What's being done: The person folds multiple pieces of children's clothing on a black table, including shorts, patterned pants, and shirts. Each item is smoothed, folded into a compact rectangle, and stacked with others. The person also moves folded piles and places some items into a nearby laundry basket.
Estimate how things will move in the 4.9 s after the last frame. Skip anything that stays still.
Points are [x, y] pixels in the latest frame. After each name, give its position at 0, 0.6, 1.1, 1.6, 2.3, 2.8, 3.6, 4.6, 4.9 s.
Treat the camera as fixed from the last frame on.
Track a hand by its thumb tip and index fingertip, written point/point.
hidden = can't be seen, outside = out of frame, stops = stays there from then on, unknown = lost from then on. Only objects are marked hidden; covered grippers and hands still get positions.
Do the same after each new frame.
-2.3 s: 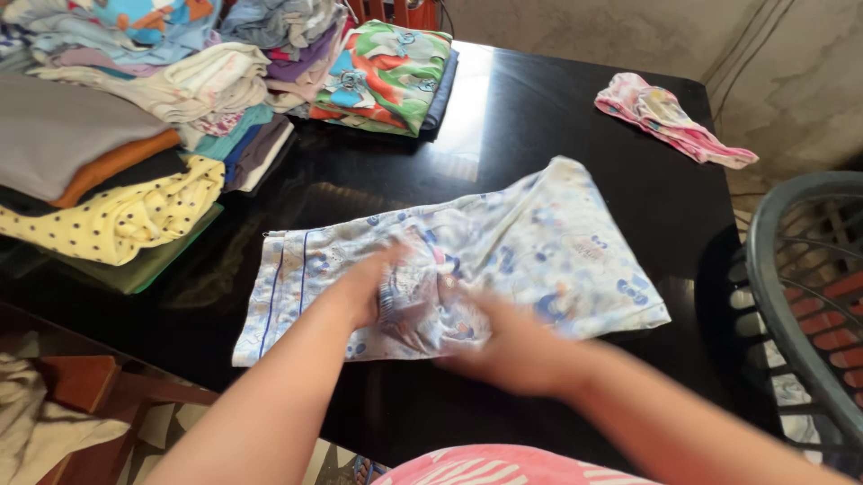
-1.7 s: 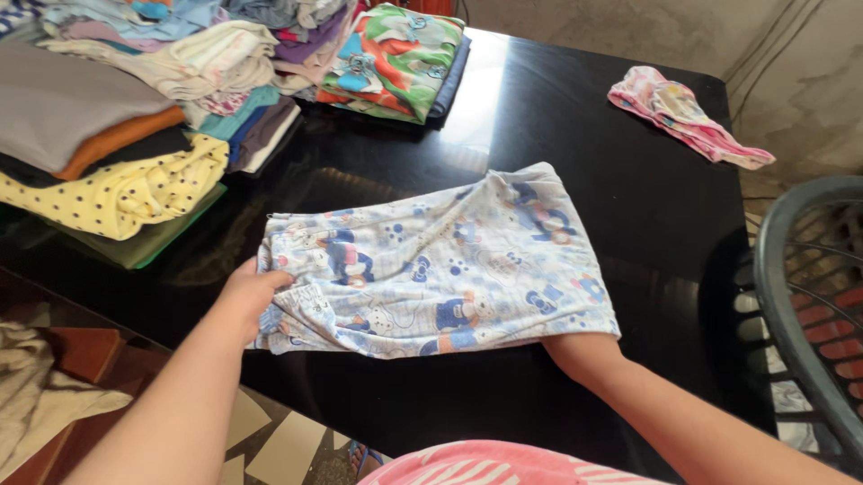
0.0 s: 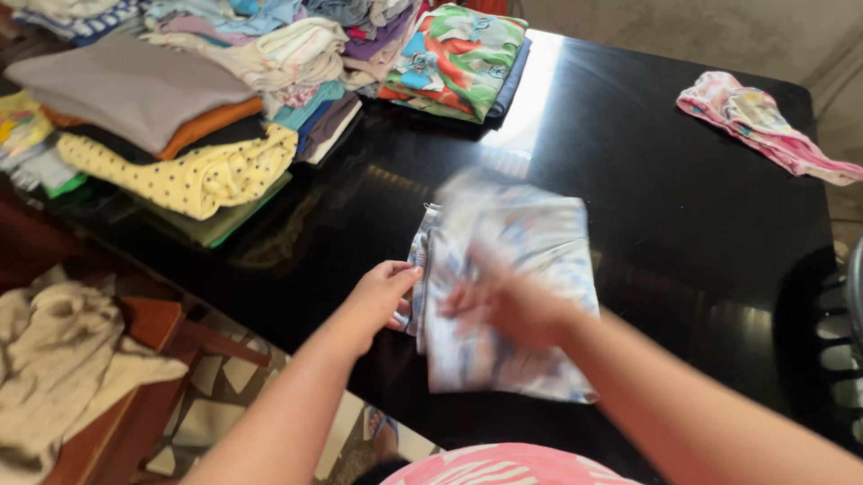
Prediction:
white and blue cartoon-print pants: [506, 290] [494, 282] [476, 8] [440, 29] stops
pale blue denim shorts: hidden hidden hidden hidden outside outside outside [453, 358] [242, 382]
left hand: [423, 273]/[413, 269] [449, 283]/[430, 252] outside [482, 141]/[497, 106] outside outside outside [337, 368]/[353, 335] [54, 428]/[84, 393]
right hand: [489, 296]/[471, 270] [535, 301]/[542, 293] [535, 56]/[561, 45] [532, 260]/[520, 256] outside outside outside [511, 320]/[507, 298] [279, 296]/[299, 291]

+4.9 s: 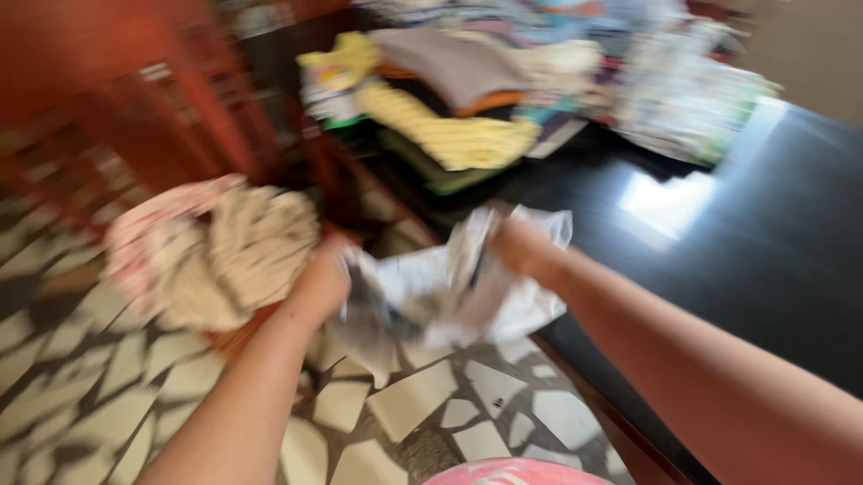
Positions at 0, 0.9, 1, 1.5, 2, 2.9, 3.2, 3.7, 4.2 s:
pale blue denim shorts: [445, 290] [336, 344] [329, 344] [417, 223] [661, 260] [833, 264] outside outside outside
left hand: [336, 264]/[354, 251] [184, 372]/[193, 348] [159, 351]/[152, 330] [315, 235]/[317, 220] [596, 252]/[593, 241] outside [735, 158]/[704, 169] [736, 145]/[752, 161] outside
right hand: [487, 238]/[496, 242] [403, 246]/[385, 242] [389, 211]/[371, 194] [516, 144]/[487, 123] [796, 317]/[805, 297] outside/[826, 210] outside outside outside/[842, 261]

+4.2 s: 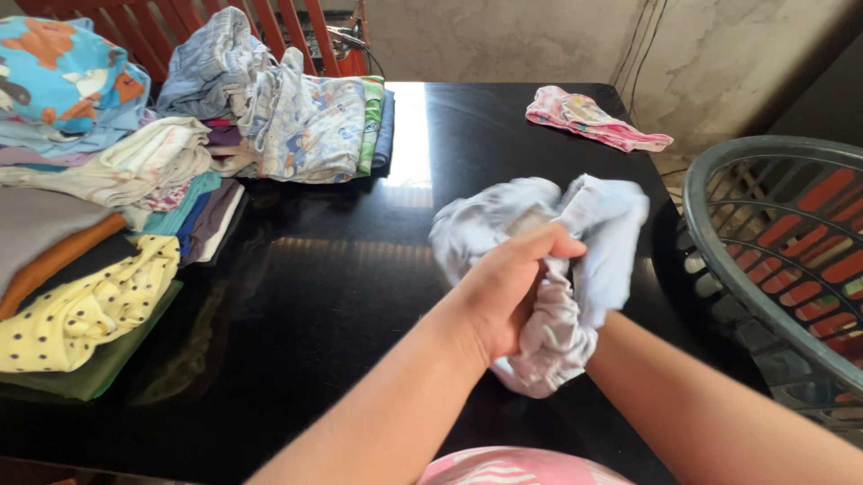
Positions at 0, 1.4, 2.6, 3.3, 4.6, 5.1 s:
pale blue denim shorts: [553, 263] [516, 248] [491, 285] [500, 310] [471, 225] [473, 284]
left hand: [567, 245]/[575, 252] [440, 193]/[449, 162] [329, 286]/[329, 273] [382, 240]/[349, 238] [377, 273]/[378, 248] [403, 339]/[396, 311]
right hand: [502, 270]/[490, 263] [773, 102]/[714, 125] [600, 306]/[593, 280] [583, 213]/[609, 201] [587, 210]/[593, 207] [609, 282]/[610, 282]

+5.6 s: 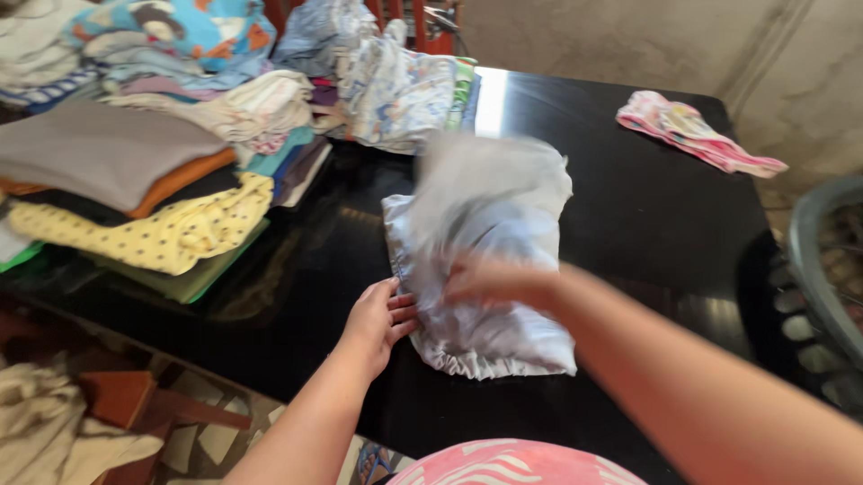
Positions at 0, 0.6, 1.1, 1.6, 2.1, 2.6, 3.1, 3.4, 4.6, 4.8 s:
white and blue cartoon-print pants: [402, 97] [402, 97] [402, 97] [402, 97] [402, 97] [402, 97] [402, 97] [405, 74] [552, 224] [583, 225]
pale blue denim shorts: [488, 256] [492, 270] [509, 260] [525, 300] [478, 290] [396, 239] [380, 216] [383, 213] [398, 255] [403, 261]
left hand: [400, 279]/[404, 276] [427, 305]/[436, 285] [430, 262]/[432, 264] [441, 272]/[436, 272] [407, 284]/[392, 271] [334, 213]/[336, 185] [357, 226]/[355, 200] [359, 223]/[359, 197] [373, 253]/[361, 237] [369, 254]/[330, 234]
right hand: [454, 291]/[439, 270] [573, 302]/[562, 285] [582, 263]/[591, 276] [595, 317]/[612, 328] [531, 300]/[540, 272] [456, 237]/[465, 222] [449, 130]/[454, 140] [433, 89]/[437, 92] [573, 267]/[586, 270] [468, 278]/[473, 289]

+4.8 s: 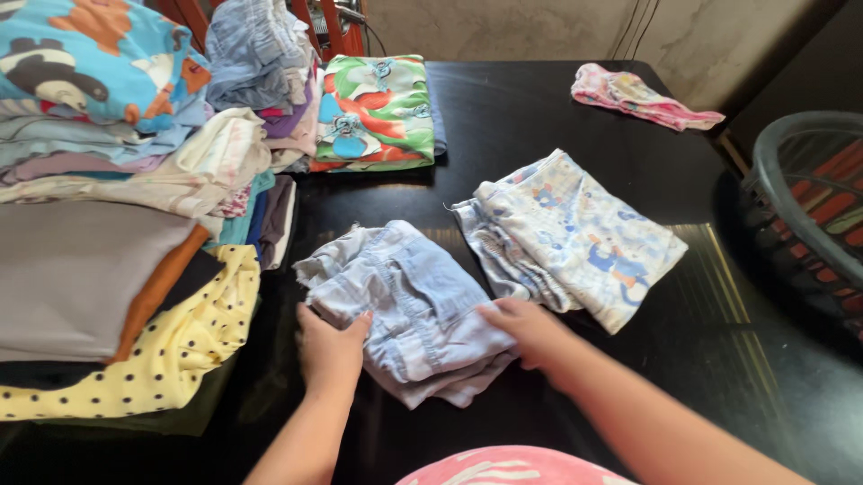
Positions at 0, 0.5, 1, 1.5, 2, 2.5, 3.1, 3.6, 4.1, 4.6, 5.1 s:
white and blue cartoon-print pants: [573, 236] [573, 236] [573, 236] [573, 236] [573, 236] [562, 208] [588, 219] stops
pale blue denim shorts: [407, 310] [479, 218] [563, 225] [582, 199] [560, 210] [653, 205] [693, 194] stops
folded stack with green floral top: [376, 112] [376, 112] [376, 112] [376, 112] [376, 112] [376, 112] [376, 112] [364, 101] [414, 102] [558, 105] [559, 106]
stack of purple and pink clothes: [290, 128] [290, 128] [290, 128] [290, 128] [290, 128] [290, 128] [290, 128] [290, 128] [290, 128] [290, 128] [260, 140]
left hand: [367, 314]/[311, 305] [441, 225]/[447, 213] [527, 215]/[498, 212] [546, 199]/[546, 149] [528, 216]/[479, 198] [568, 220]/[535, 186] [381, 222]/[366, 212] [354, 128]/[363, 145] [413, 143]/[407, 143] [298, 134]/[300, 155] [286, 158]/[298, 165]
right hand: [489, 311]/[490, 316] [569, 223]/[562, 205] [626, 224]/[622, 236] [619, 221]/[615, 214] [609, 232]/[615, 195] [694, 248]/[714, 216] [455, 296]/[444, 274] [469, 253]/[471, 217] [486, 169]/[480, 175] [570, 141]/[557, 145] [574, 173]/[563, 171]

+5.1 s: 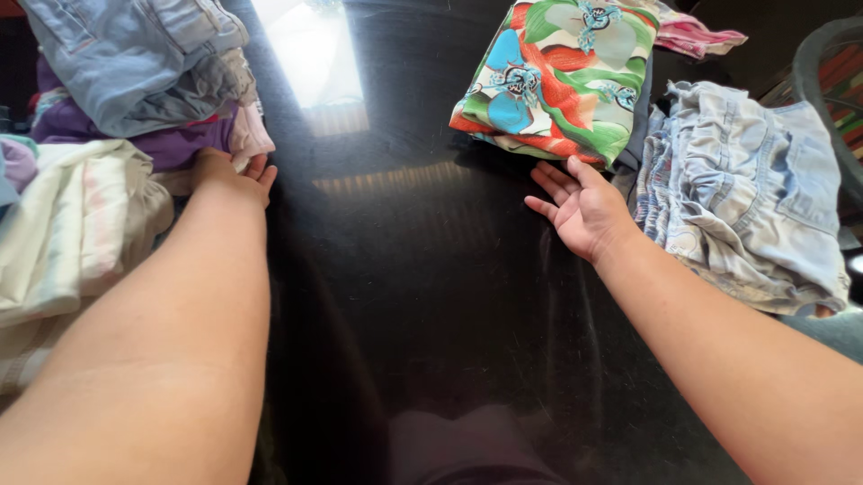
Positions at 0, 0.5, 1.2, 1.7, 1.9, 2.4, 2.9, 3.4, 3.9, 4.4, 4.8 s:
white and blue cartoon-print pants: [654, 182] [654, 182] [654, 182] [654, 182] [654, 182] [654, 182] [588, 227] [690, 375] stops
pale blue denim shorts: [748, 189] [748, 189] [748, 189] [748, 189] [748, 189] [721, 201] [702, 223] outside stops
folded stack with green floral top: [560, 78] [594, 70] stops
stack of purple and pink clothes: [175, 135] [224, 98] [387, 201] [434, 264] [420, 277] stops
bundle of folded blue denim shorts: [142, 61] [217, 11] [424, 60] [469, 151] [415, 155] [404, 160] [393, 147] [344, 123] [531, 138] [788, 227] [694, 279]
left hand: [218, 151]/[236, 156] [294, 112]/[306, 110] [485, 216]/[490, 217] [414, 135]/[406, 133] [379, 156]/[358, 137] [395, 164]/[347, 90] [461, 218]/[388, 112] [276, 116]/[314, 101] [544, 194]/[538, 147] [687, 195]/[721, 199] [647, 199]/[647, 215]
right hand: [576, 160]/[561, 155] [532, 176]/[520, 169] [517, 49]/[474, 54] [532, 132]/[493, 138] [479, 178]/[462, 154] [717, 229]/[754, 204] [742, 279]/[743, 237] [631, 204]/[601, 196] [592, 135]/[542, 132] outside [816, 285]/[767, 274]

